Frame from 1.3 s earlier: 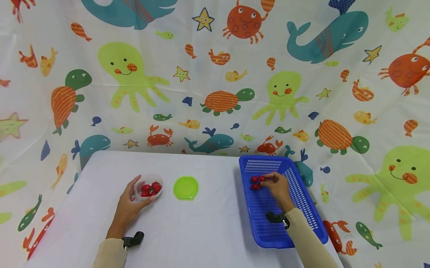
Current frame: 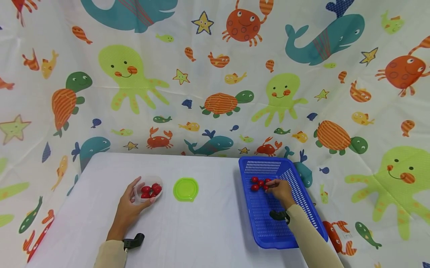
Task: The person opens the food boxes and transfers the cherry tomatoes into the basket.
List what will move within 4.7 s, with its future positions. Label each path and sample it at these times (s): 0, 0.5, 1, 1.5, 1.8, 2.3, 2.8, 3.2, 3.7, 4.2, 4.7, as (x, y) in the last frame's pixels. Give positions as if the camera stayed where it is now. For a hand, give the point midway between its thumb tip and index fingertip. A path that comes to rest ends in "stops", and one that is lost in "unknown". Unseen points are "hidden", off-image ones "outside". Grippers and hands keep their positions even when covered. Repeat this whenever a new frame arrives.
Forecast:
right hand: (263, 190) (265, 186) (249, 171) (228, 168) (215, 168) (198, 173) (182, 176) (175, 178) (165, 179) (157, 181) (148, 187)

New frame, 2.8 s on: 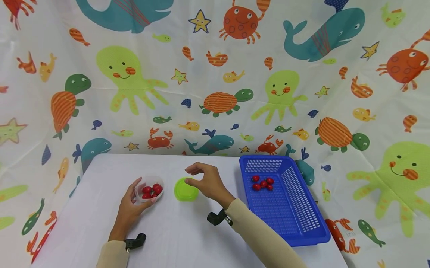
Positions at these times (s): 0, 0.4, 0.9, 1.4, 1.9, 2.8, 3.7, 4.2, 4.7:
right hand: (181, 176) (174, 178) (165, 179) (157, 181) (148, 187) (144, 190) (148, 188) (145, 190) (142, 191)

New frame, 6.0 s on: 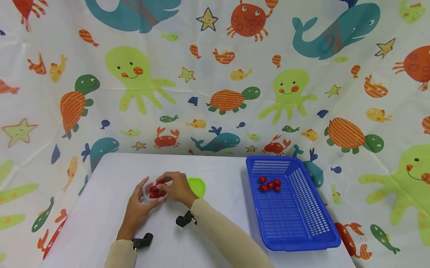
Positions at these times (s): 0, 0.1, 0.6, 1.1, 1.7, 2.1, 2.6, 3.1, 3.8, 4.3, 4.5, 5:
red cherry tomato: (159, 184) (161, 183) (170, 179) (176, 174) (187, 169) (195, 165) (204, 162) (210, 162) (217, 161) (225, 161) (228, 162) (236, 163)
right hand: (151, 185) (153, 183) (163, 178) (168, 174) (180, 167) (189, 164) (198, 161) (205, 159) (213, 158) (220, 158) (223, 158) (232, 159)

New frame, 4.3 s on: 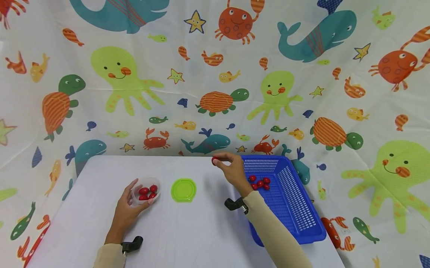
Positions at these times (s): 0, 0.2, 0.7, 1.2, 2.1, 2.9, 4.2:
red cherry tomato: (215, 161) (217, 161) (226, 162) (230, 162) (237, 168) (240, 169) (254, 173)
right hand: (210, 158) (213, 158) (221, 159) (227, 160) (234, 166) (237, 167) (250, 171)

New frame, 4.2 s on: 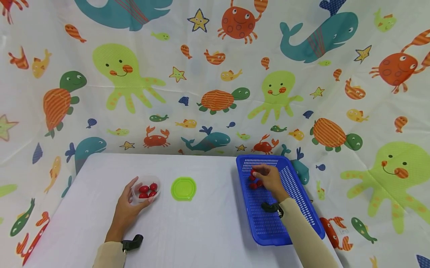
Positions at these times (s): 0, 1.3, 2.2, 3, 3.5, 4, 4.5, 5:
right hand: (250, 170) (255, 175) (247, 163) (224, 159) (212, 162) (202, 168) (195, 173) (192, 174)

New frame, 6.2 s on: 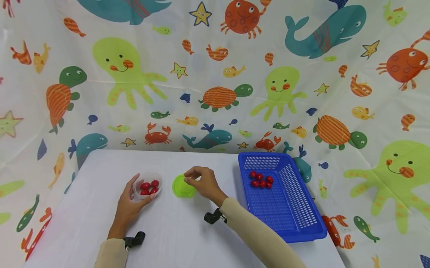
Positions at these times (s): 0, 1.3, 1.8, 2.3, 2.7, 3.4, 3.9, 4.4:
right hand: (180, 178) (163, 176) (156, 176) (152, 178) (145, 181) (140, 184) (136, 187) (135, 188)

